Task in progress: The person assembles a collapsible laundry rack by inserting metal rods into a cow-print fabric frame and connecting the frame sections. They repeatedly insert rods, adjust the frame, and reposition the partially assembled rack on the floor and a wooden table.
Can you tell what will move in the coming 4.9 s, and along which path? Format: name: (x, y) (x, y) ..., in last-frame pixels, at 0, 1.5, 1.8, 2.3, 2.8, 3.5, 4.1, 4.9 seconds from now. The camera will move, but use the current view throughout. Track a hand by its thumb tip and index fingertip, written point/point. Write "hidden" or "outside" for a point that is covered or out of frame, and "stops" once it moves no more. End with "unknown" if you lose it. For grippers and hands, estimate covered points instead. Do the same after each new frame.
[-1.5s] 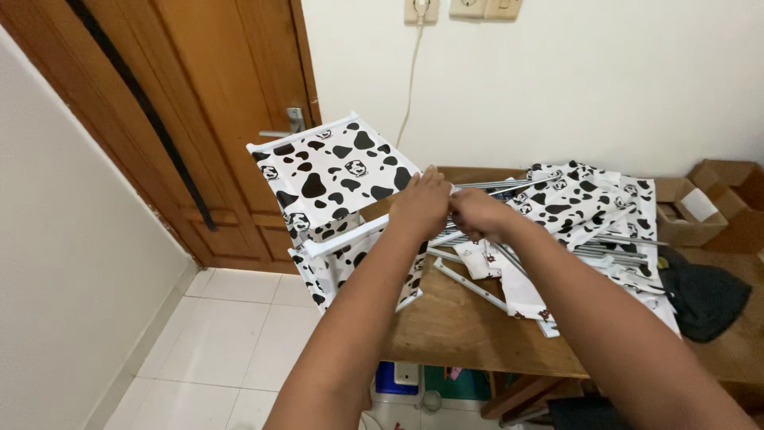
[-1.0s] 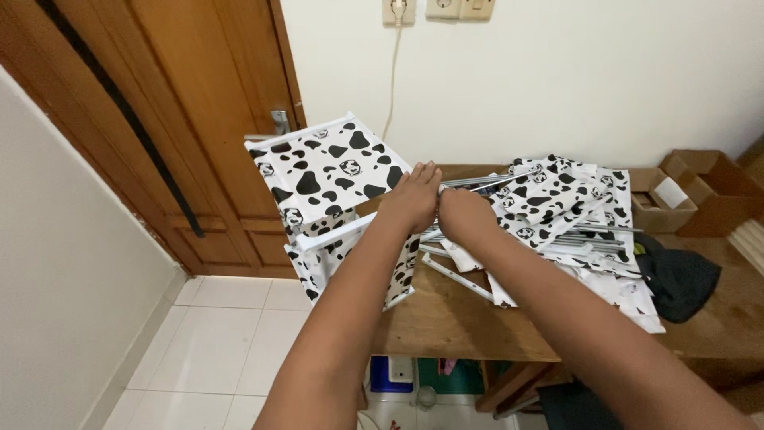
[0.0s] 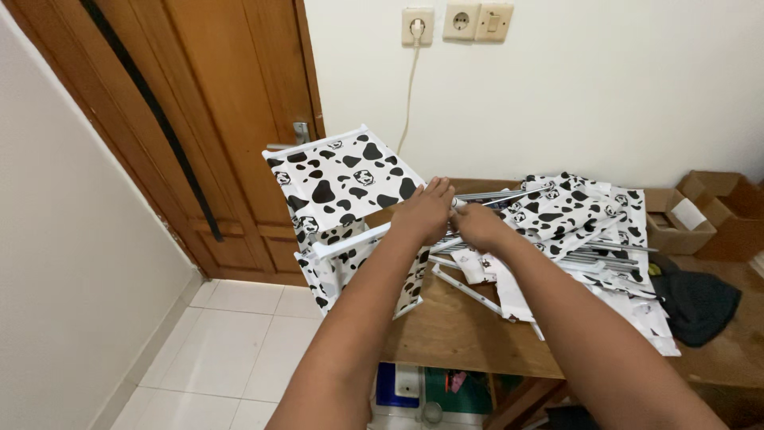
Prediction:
cow-print rack frame: (352, 227) (346, 221) (343, 223) (349, 232) (359, 214) (365, 203) (358, 214) (305, 298)
metal rod: (499, 272) (489, 254) (569, 284) (557, 210) (523, 196) (523, 200) stops
left hand: (447, 217)/(449, 187) (437, 216)/(441, 191) (440, 204)/(433, 204) (443, 184)/(420, 170) (436, 173)/(415, 163) (434, 178)/(416, 169) (435, 181)/(415, 171) (367, 261)/(332, 211)
right hand: (450, 211)/(455, 228) (462, 231)/(466, 233) (499, 243)/(505, 243) (487, 218)/(479, 213) (487, 208)/(479, 204) (486, 211)/(480, 205) (456, 217)/(447, 206) (388, 315)/(385, 319)

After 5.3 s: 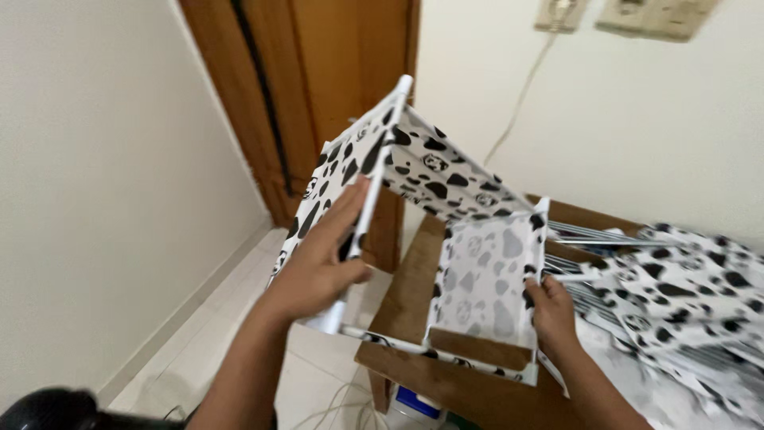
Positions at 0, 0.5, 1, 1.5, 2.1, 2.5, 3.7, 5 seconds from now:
cow-print rack frame: (418, 245) (430, 256) (447, 273) (457, 255) (422, 253) (418, 253) (419, 249) (414, 266)
pair of metal rods: hidden (452, 178) (460, 228) (474, 214) (432, 215) (430, 217) (435, 214) (418, 235)
cow-print fabric shelf sheet: (436, 356) (451, 182) (462, 236) (475, 222) (428, 220) (427, 222) (430, 216) (410, 244)
left hand: (363, 275)/(366, 184) (327, 271)/(325, 253) (378, 278)/(329, 247) (481, 282)/(480, 240) (523, 294)/(529, 278) (525, 296)/(526, 288) (513, 296)/(526, 285) (523, 220)/(522, 217)
right hand: (527, 283)/(522, 290) (520, 310)/(528, 309) (524, 330)/(536, 326) (522, 338)/(530, 343) (532, 299)/(543, 277) (532, 297)/(538, 280) (528, 305)/(540, 269) (537, 199)/(514, 197)

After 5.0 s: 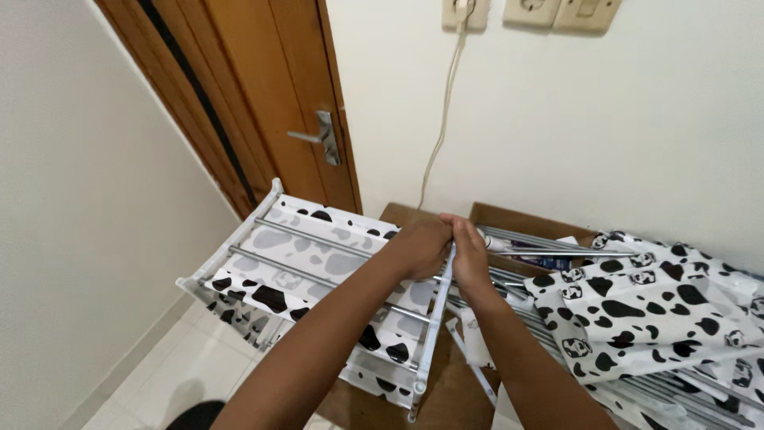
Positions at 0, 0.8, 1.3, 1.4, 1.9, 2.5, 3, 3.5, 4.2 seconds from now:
cow-print rack frame: (328, 299) (315, 307) (343, 303) (350, 298) (358, 304) (368, 291) (375, 295) (362, 293) (328, 308)
pair of metal rods: (334, 265) (328, 276) (345, 276) (349, 270) (353, 269) (352, 265) (357, 266) (339, 264) (320, 216)
cow-print fabric shelf sheet: (325, 275) (316, 281) (342, 275) (348, 271) (355, 277) (366, 265) (371, 265) (356, 265) (326, 280)
left hand: (446, 245)/(448, 240) (445, 244)/(438, 242) (459, 266)/(459, 247) (467, 271)/(465, 259) (470, 275)/(469, 265) (474, 298)/(467, 288) (474, 312)/(476, 300) (460, 324)/(456, 300) (459, 186)/(440, 193)
right hand: (461, 221)/(441, 218) (453, 223)/(437, 227) (483, 257)/(482, 246) (488, 260)/(484, 254) (488, 253)/(480, 249) (492, 249)/(486, 253) (491, 250)/(484, 252) (482, 248)/(477, 249) (449, 257)/(481, 227)

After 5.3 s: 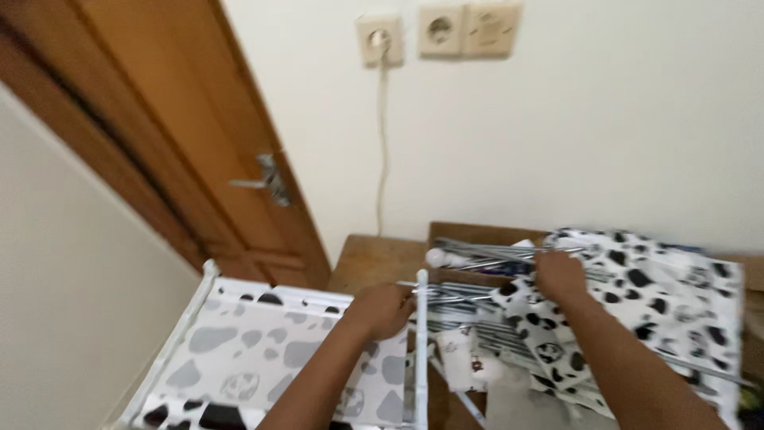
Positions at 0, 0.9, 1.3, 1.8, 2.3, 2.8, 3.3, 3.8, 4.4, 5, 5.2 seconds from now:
cow-print rack frame: (286, 376) (273, 391) (321, 392) (340, 371) (343, 371) (340, 362) (323, 346) (309, 334) (302, 359) (304, 385) (315, 380)
pair of metal rods: (519, 253) (512, 268) stops
cow-print fabric shelf sheet: (281, 364) (260, 364) (317, 360) (300, 332) (381, 314) (610, 314) (642, 308) (593, 309) (575, 328) stops
metal rod: hidden hidden hidden hidden (354, 247) (342, 250) (336, 244) (321, 257) (331, 267) (330, 280) (346, 273)
metal rod: hidden hidden hidden hidden (320, 354) (340, 357) (331, 362) (313, 379) (287, 405) (273, 405) (308, 403)
left hand: (412, 302)/(409, 301) (399, 300)/(397, 292) (277, 291)/(249, 259) (227, 292)/(230, 286) (234, 285)/(237, 283) (242, 280)/(228, 259) (454, 254)/(433, 197) (443, 253)/(439, 237) (447, 261)/(438, 232) (331, 291)/(302, 244) (238, 273)/(200, 246)
right hand: (543, 270)/(544, 263) (393, 273)/(386, 272) (396, 286)/(398, 275) (381, 324)/(418, 345) (478, 279)/(477, 278) (718, 257)/(713, 270) (755, 293)/(752, 292) (687, 286)/(685, 284) (518, 271)/(525, 251) (421, 283)/(413, 289) (437, 278)/(435, 291)

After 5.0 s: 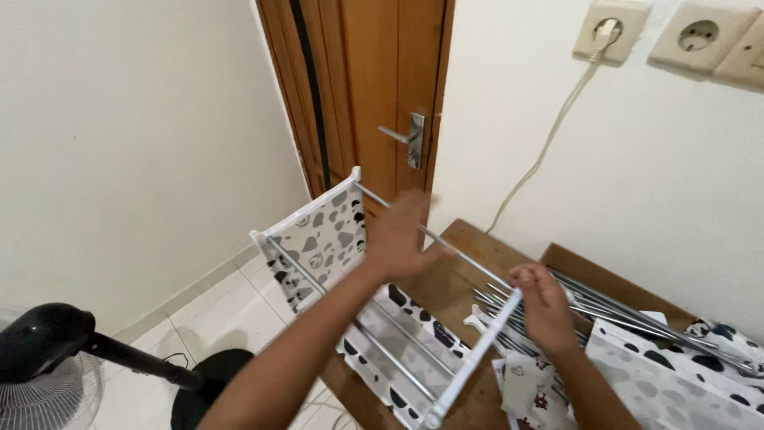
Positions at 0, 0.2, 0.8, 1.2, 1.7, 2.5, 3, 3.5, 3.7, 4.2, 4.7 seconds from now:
cow-print rack frame: (382, 317) (395, 316) (397, 312) (401, 306) (416, 305) (418, 316) (419, 318) (414, 317) (413, 315) (415, 327) (418, 328)
metal rod: (436, 238) (456, 237) (475, 252) (479, 237) (477, 222) (490, 219) (490, 225) (486, 215) (483, 220) (492, 220) (499, 201)
metal rod: (352, 320) (383, 332) (389, 326) (393, 312) (407, 312) (414, 312) (414, 315) (415, 312) (414, 309) (408, 330) (417, 312)
left hand: (441, 246)/(431, 195) (362, 200)/(340, 165) (351, 211)/(355, 200) (350, 215)/(365, 183) (357, 212)/(367, 179) (368, 221)/(372, 187) (364, 224)/(367, 187) (364, 223)/(366, 190) (363, 222)/(366, 189) (362, 226)/(368, 192) (355, 221)/(358, 190)
right hand: (525, 276)/(512, 278) (545, 277)/(535, 290) (397, 202)/(406, 212) (389, 189)/(396, 191) (389, 179)/(401, 193) (392, 181)/(404, 200) (390, 188)/(401, 203) (397, 196)/(401, 194) (391, 194)/(400, 195) stops

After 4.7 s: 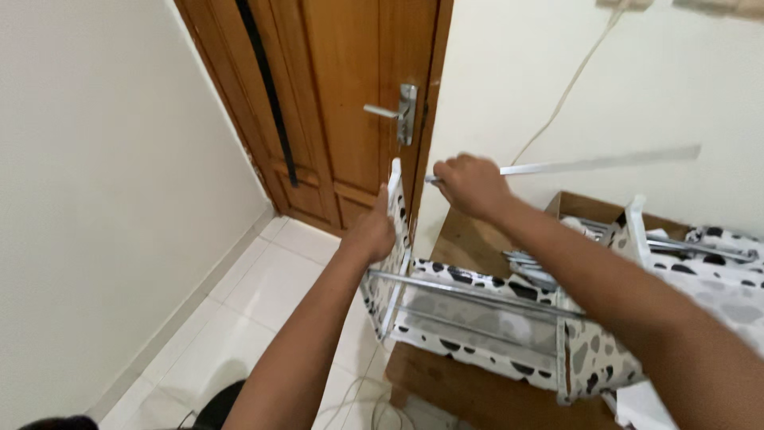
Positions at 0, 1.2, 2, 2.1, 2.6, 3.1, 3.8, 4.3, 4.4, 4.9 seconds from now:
cow-print rack frame: (489, 311) (492, 277) (500, 277) (497, 279) (484, 275) (488, 275) (490, 273) (486, 268) (486, 268) (500, 279)
metal rod: (561, 166) (488, 236) (526, 226) (526, 227) (529, 226) (587, 180) (549, 193) (680, 184) (666, 194) (629, 257)
metal rod: (483, 295) (511, 256) (519, 246) (515, 249) (489, 249) (490, 247) (501, 243) (485, 233) (485, 229) (495, 245)
left hand: (389, 217)/(379, 182) (388, 230)/(385, 204) (385, 229)/(382, 210) (381, 225)/(380, 206) (370, 219)/(371, 203) (387, 221)/(386, 204) (382, 220)/(383, 205) (374, 216)/(373, 201) (375, 214)/(374, 200) (380, 211)/(385, 197)
right hand: (430, 180)/(441, 175) (399, 248)/(410, 244) (419, 255)/(433, 248) (422, 255)/(435, 247) (448, 230)/(436, 221) (457, 235)/(473, 231) (459, 243)/(463, 240) (546, 250)/(562, 241) (556, 244)/(577, 235) (566, 257)/(594, 278)

